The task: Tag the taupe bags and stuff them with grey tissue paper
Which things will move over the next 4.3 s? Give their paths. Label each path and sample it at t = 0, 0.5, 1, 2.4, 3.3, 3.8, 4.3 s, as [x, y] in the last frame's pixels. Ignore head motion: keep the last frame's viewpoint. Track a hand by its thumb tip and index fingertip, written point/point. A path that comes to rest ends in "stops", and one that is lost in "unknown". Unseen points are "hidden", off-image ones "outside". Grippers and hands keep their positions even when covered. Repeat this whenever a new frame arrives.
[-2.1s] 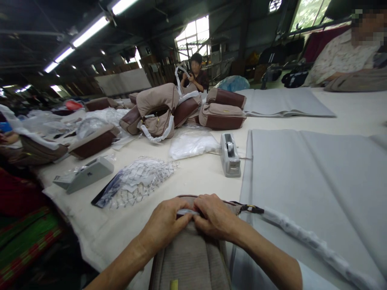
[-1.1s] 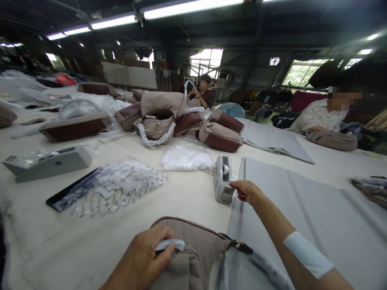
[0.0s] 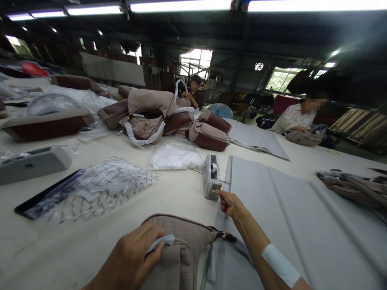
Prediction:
taupe bag with wrapped strap: [174, 264] [157, 288] [162, 289] outside outside outside outside
small white paper wrapper: [162, 242] [165, 243] [166, 242] [149, 250] [148, 244] [158, 241] [153, 244]
piece of clear tape: [215, 192] [188, 220] [170, 241] [161, 252] hidden hidden hidden
left hand: [161, 241]/[164, 245] [158, 246]/[164, 245] [160, 251]/[166, 249] [164, 254]/[155, 258] [161, 233]/[161, 241] [161, 236]/[151, 249] [165, 244]/[166, 251]
right hand: [217, 190]/[216, 193] [191, 214]/[194, 214] [174, 243]/[176, 245] [155, 261]/[164, 241] [155, 233]/[157, 236] [164, 252]/[165, 229] [163, 244]/[160, 244]

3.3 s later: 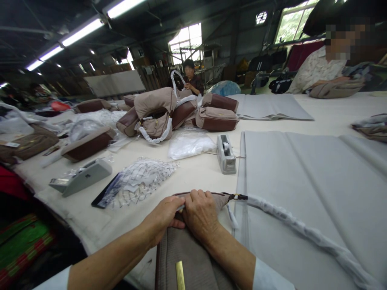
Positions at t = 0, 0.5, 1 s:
taupe bag with wrapped strap: [189, 258] [193, 257] [193, 251]
left hand: [188, 199]/[190, 205] [188, 201]/[184, 211] [192, 206]/[195, 211]
right hand: [185, 202]/[187, 204] [194, 212]/[191, 198] [192, 208]/[190, 209]

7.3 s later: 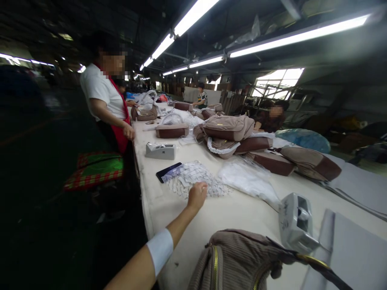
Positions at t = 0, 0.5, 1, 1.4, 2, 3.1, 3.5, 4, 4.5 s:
taupe bag with wrapped strap: [238, 283] [236, 269] outside outside outside outside outside outside outside
small white paper wrapper: hidden [200, 186] [258, 254] [277, 285] outside outside outside outside outside
left hand: [210, 188]/[210, 186] [207, 188]/[206, 190] [259, 251]/[254, 256] [280, 286]/[267, 276] outside outside outside outside outside

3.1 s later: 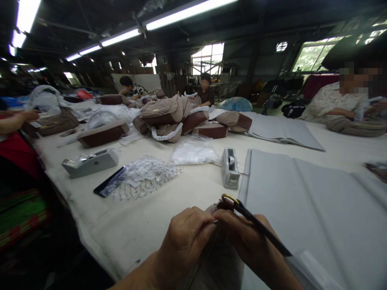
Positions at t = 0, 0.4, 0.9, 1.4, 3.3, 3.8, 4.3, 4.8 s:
taupe bag with wrapped strap: [215, 266] [216, 263] [220, 258] [220, 265] [226, 229] [222, 258] [219, 259] [216, 261]
small white paper wrapper: [214, 221] [204, 228] [200, 234] [205, 227] [205, 223] [205, 225] [216, 221] [212, 223]
piece of clear tape: hidden hidden hidden hidden [234, 186] [222, 224] [222, 230] [218, 229]
left hand: [212, 228]/[217, 224] [211, 227]/[218, 227] [203, 233]/[213, 232] [203, 240]/[219, 238] [204, 217]/[208, 220] [206, 228]/[212, 223] [209, 230]/[214, 227] [209, 229]/[213, 227]

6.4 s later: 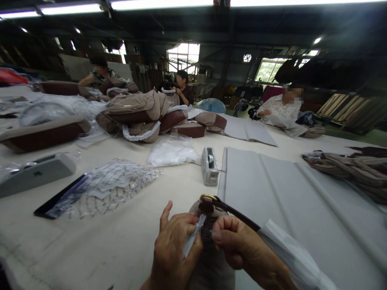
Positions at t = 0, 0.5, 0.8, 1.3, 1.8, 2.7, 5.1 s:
taupe bag with wrapped strap: [212, 268] [197, 273] [192, 275] [190, 282] [191, 281] [192, 279] hidden
small white paper wrapper: [193, 235] [190, 233] [193, 232] [188, 245] [183, 247] [196, 240] hidden
piece of clear tape: [209, 232] [199, 227] hidden hidden hidden hidden hidden
left hand: [195, 230]/[198, 235] [200, 229]/[190, 225] [198, 234]/[193, 233] [192, 239]/[191, 238] [187, 239]/[184, 231] [190, 230]/[192, 230] [126, 184]/[123, 183]
right hand: [212, 232]/[218, 238] [196, 232]/[199, 236] [195, 233]/[197, 239] [194, 235]/[194, 236] [188, 237]/[187, 234] [189, 234]/[181, 236] unknown

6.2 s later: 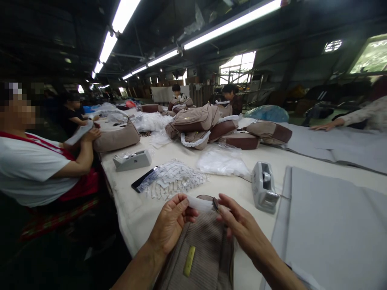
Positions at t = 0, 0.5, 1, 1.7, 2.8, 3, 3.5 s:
taupe bag with wrapped strap: [203, 251] [203, 251] [203, 251] [224, 262] [218, 266] stops
small white paper wrapper: [200, 204] [188, 196] [238, 206] hidden hidden hidden hidden
small white paper wrapper: hidden hidden hidden [201, 218] [212, 222] [214, 220] [219, 218]
left hand: [189, 199]/[186, 198] [186, 194]/[187, 194] [178, 182]/[174, 177] [207, 214]/[207, 213] [214, 225]/[220, 226] [217, 224]/[223, 225] [224, 220]/[229, 220]
right hand: [220, 209]/[215, 203] [194, 197]/[200, 200] [242, 208]/[249, 207] [225, 215]/[223, 218] [229, 225]/[221, 215] [236, 224]/[227, 212] [229, 221]/[227, 224]

